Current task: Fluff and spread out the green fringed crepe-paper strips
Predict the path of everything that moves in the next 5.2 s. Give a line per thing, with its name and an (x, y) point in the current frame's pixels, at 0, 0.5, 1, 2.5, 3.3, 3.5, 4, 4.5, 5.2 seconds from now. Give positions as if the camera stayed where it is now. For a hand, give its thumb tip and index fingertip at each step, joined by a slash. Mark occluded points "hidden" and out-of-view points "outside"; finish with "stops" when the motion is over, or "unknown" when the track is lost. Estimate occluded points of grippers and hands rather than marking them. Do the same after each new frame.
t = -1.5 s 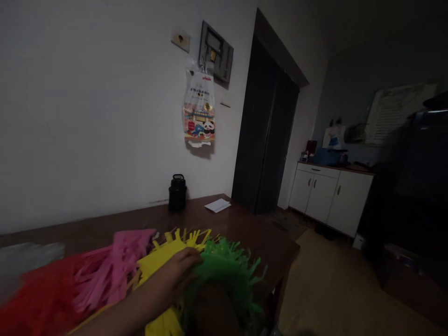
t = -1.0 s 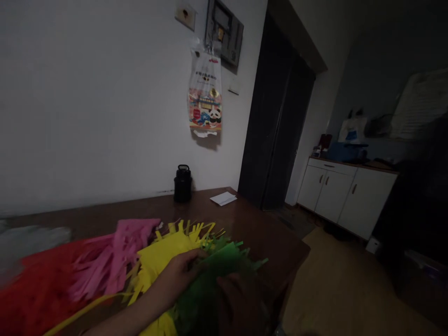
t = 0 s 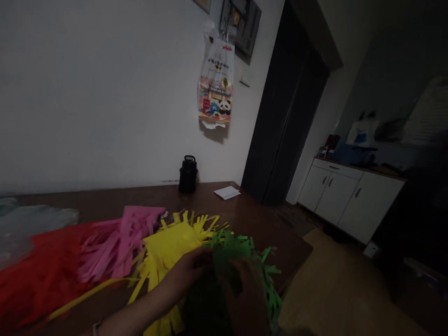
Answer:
left hand: (216, 267)/(219, 258) (216, 273)/(215, 278) (220, 274)/(220, 278) (218, 273)/(218, 285) (217, 275)/(217, 286) (218, 273)/(217, 285) (219, 278)/(219, 288) (217, 276)/(215, 287) (217, 274)/(216, 285)
right hand: (228, 278)/(230, 263) (231, 282)/(224, 280) (228, 286)/(221, 276) (222, 282)/(218, 284) (223, 282)/(217, 286) (224, 281)/(220, 285) (228, 279)/(222, 285) (222, 285)/(220, 287) (224, 281)/(220, 287)

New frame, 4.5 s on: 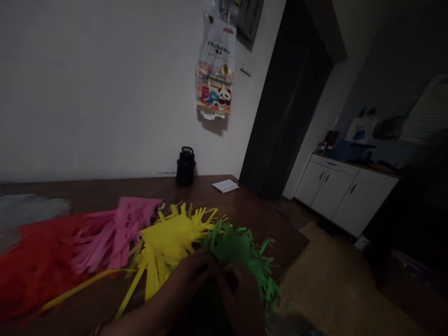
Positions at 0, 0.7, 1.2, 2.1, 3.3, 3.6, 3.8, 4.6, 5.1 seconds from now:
green fringed crepe-paper stack: (231, 261) (231, 262) (231, 261) (229, 265) (222, 279) (220, 280) (223, 281) (222, 277) (224, 273)
left hand: (216, 268)/(214, 278) (216, 265)/(215, 276) (216, 266)/(213, 276) (211, 265)/(212, 248) (210, 260)/(216, 263) (208, 258)/(211, 266) (209, 258)/(209, 265) (218, 287)/(217, 297) (215, 279)/(214, 296)
right hand: (220, 276)/(219, 278) (223, 273)/(219, 277) (226, 273)/(221, 278) (240, 269)/(232, 269) (232, 249)/(222, 256) (227, 252)/(222, 261) (236, 255)/(233, 268) (234, 280)/(229, 300) (230, 288)/(221, 297)

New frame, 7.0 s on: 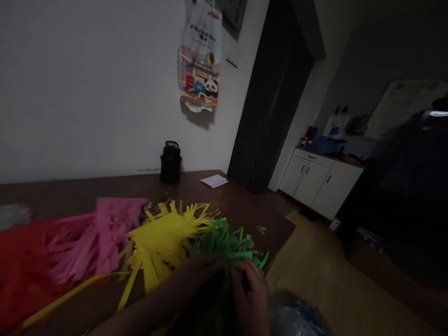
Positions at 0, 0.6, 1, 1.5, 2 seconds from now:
left hand: (227, 264)/(227, 276) (223, 266)/(223, 278) (223, 277)/(227, 287) (217, 276)/(220, 283) (218, 282)/(221, 288)
right hand: (235, 269)/(227, 276) (235, 270)/(227, 280) (233, 276)/(224, 271) (245, 267)/(239, 278) (236, 266)/(227, 247)

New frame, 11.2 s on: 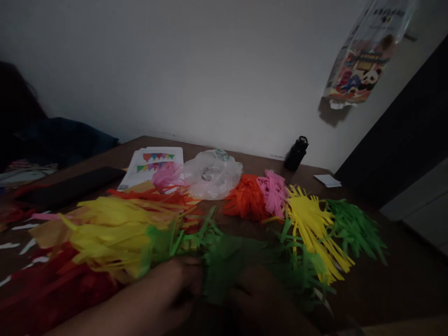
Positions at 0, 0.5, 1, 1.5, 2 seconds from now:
left hand: (180, 302)/(193, 311) (191, 295)/(196, 302) (191, 294)/(194, 303) (186, 295)/(193, 303) (191, 292)/(195, 303)
right hand: (229, 294)/(235, 305) (231, 302)/(229, 302) (232, 304)/(231, 307) (232, 305)/(231, 308) (230, 312)/(228, 306)

